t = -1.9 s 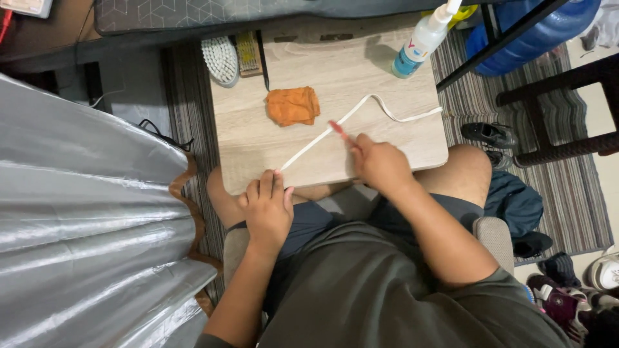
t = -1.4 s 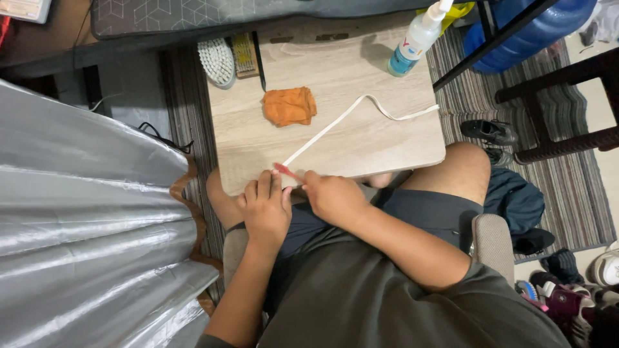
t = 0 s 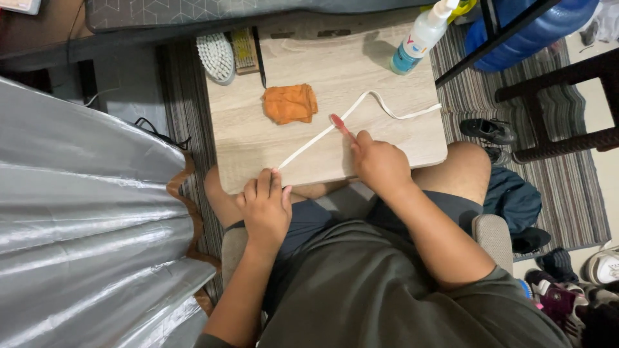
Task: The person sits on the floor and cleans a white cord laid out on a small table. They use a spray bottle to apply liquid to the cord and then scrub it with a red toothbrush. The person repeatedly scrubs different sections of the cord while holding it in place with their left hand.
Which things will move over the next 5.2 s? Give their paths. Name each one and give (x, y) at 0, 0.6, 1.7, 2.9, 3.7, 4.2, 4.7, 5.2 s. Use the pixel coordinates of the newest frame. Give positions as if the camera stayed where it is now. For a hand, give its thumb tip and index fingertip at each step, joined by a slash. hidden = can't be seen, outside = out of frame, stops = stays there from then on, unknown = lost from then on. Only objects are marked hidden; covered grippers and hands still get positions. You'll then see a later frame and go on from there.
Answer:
white cord (shoelace): (351, 109) (350, 111) (346, 112) (349, 130) (343, 130) stops
red toothbrush: (350, 136) (326, 147) (339, 144) (327, 157) (355, 142) (324, 158) (308, 166) (380, 123)
left hand: (291, 185)/(277, 172) (292, 186)/(278, 172) (285, 191)/(273, 176) (308, 185)/(286, 162) (304, 189)/(286, 161) stops
right hand: (355, 146)/(365, 149) (336, 162)/(344, 163) (344, 158)/(356, 160) (333, 172)/(343, 173) (362, 161)/(370, 161) (334, 175)/(341, 176) (321, 185)/(326, 181) (380, 133)/(395, 137)

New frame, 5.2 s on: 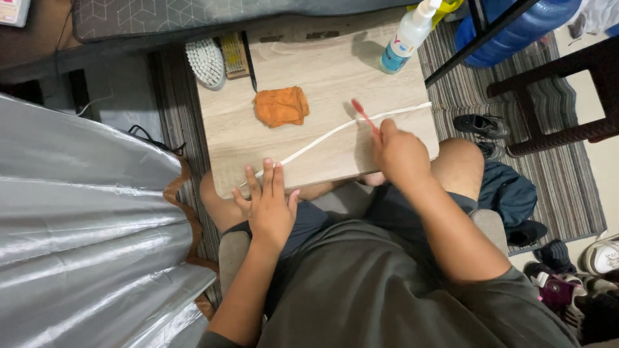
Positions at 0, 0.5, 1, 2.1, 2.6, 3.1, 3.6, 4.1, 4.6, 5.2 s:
red toothbrush: (371, 125) (337, 72) (344, 81) (344, 81) (344, 81) (344, 81) (344, 81) (344, 81) (344, 83) (341, 157)
spray bottle with blue label: (409, 39) (409, 39) (409, 39) (353, 204) (352, 197) (371, 187) (411, 45) (401, 39) (408, 42) (408, 42)
right hand: (372, 135)/(387, 138) (347, 81)/(346, 76) (378, 67)/(400, 49) (325, 182)/(327, 182) (326, 172)/(329, 169) (346, 162)/(349, 156) (417, 18)/outside (404, 25)/outside (352, 93)/(351, 83) (348, 171)/(351, 171)

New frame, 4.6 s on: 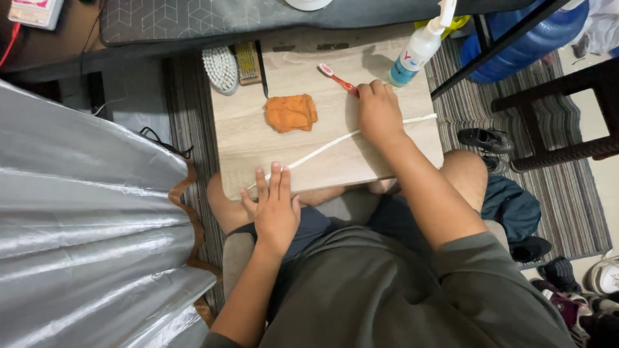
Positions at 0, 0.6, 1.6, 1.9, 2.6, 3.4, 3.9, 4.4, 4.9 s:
red toothbrush: (353, 91) (348, 163) (358, 154) (318, 179) (340, 163) (354, 151) (317, 173) (331, 164) (369, 144)
right hand: (361, 100)/(360, 90) (355, 177)/(358, 177) (364, 167)/(376, 171) (326, 194)/(335, 193) (347, 172)/(356, 177) (359, 160)/(369, 167) (323, 180)/(336, 185) (339, 174)/(349, 181) (371, 150)/(382, 157)

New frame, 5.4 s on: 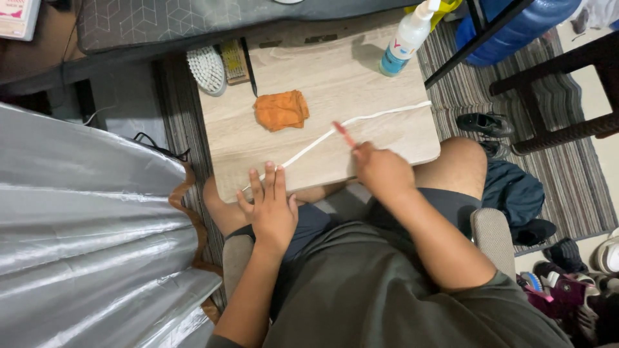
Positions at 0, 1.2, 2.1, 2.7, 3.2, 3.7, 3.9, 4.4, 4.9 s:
red toothbrush: (351, 142) (302, 175) (370, 135) (377, 135) (342, 156) (344, 147) (346, 147) (333, 156) (349, 145)
left hand: (293, 197)/(279, 167) (293, 196)/(280, 166) (291, 198)/(276, 168) (359, 174)/(346, 143) (344, 184)/(327, 149) (341, 190)/(324, 153) stops
right hand: (358, 152)/(369, 158) (311, 185)/(322, 188) (374, 145)/(386, 153) (380, 144)/(390, 151) (346, 166)/(359, 170) (350, 159)/(363, 165) (353, 157)/(365, 164) (341, 166)/(352, 169) (356, 156)/(368, 163)

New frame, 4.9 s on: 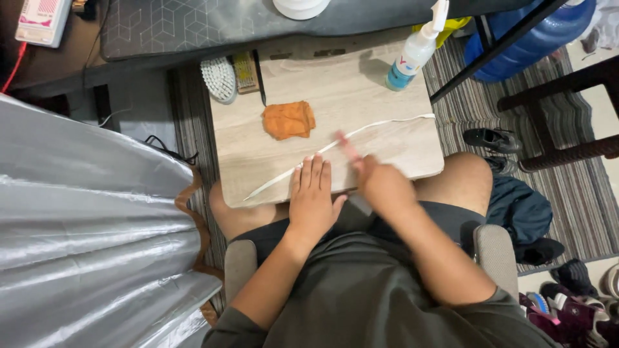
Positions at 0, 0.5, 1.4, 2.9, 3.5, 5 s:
red toothbrush: (353, 155) (382, 144) (339, 169) (371, 143) (374, 143) (363, 143)
right hand: (359, 166)/(371, 173) (384, 156)/(393, 160) (342, 178)/(354, 180) (375, 151)/(386, 157) (378, 152)/(388, 158) (371, 155)/(380, 161)

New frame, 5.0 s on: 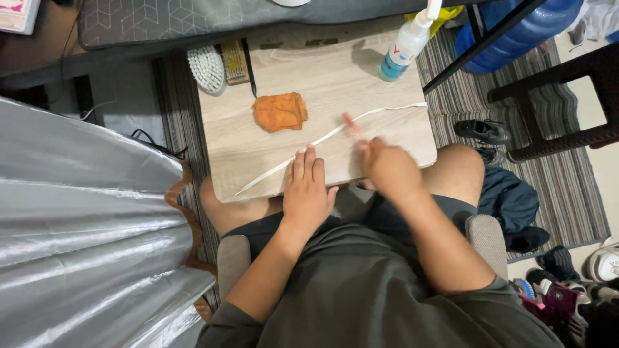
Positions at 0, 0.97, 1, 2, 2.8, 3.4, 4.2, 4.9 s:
red toothbrush: (359, 135) (333, 161) (325, 164) (367, 138) (391, 124) (328, 165) (335, 161) (347, 149)
left hand: (335, 191)/(320, 160) (314, 196)/(296, 170) (313, 196)/(294, 171) (306, 199)/(291, 175) (306, 200)/(290, 176) stops
right hand: (367, 148)/(376, 153) (344, 170)/(353, 176) (337, 174)/(347, 180) (373, 150)/(385, 157) (394, 133)/(406, 141) (335, 176)/(346, 177) (340, 174)/(352, 176) (351, 160)/(365, 163)

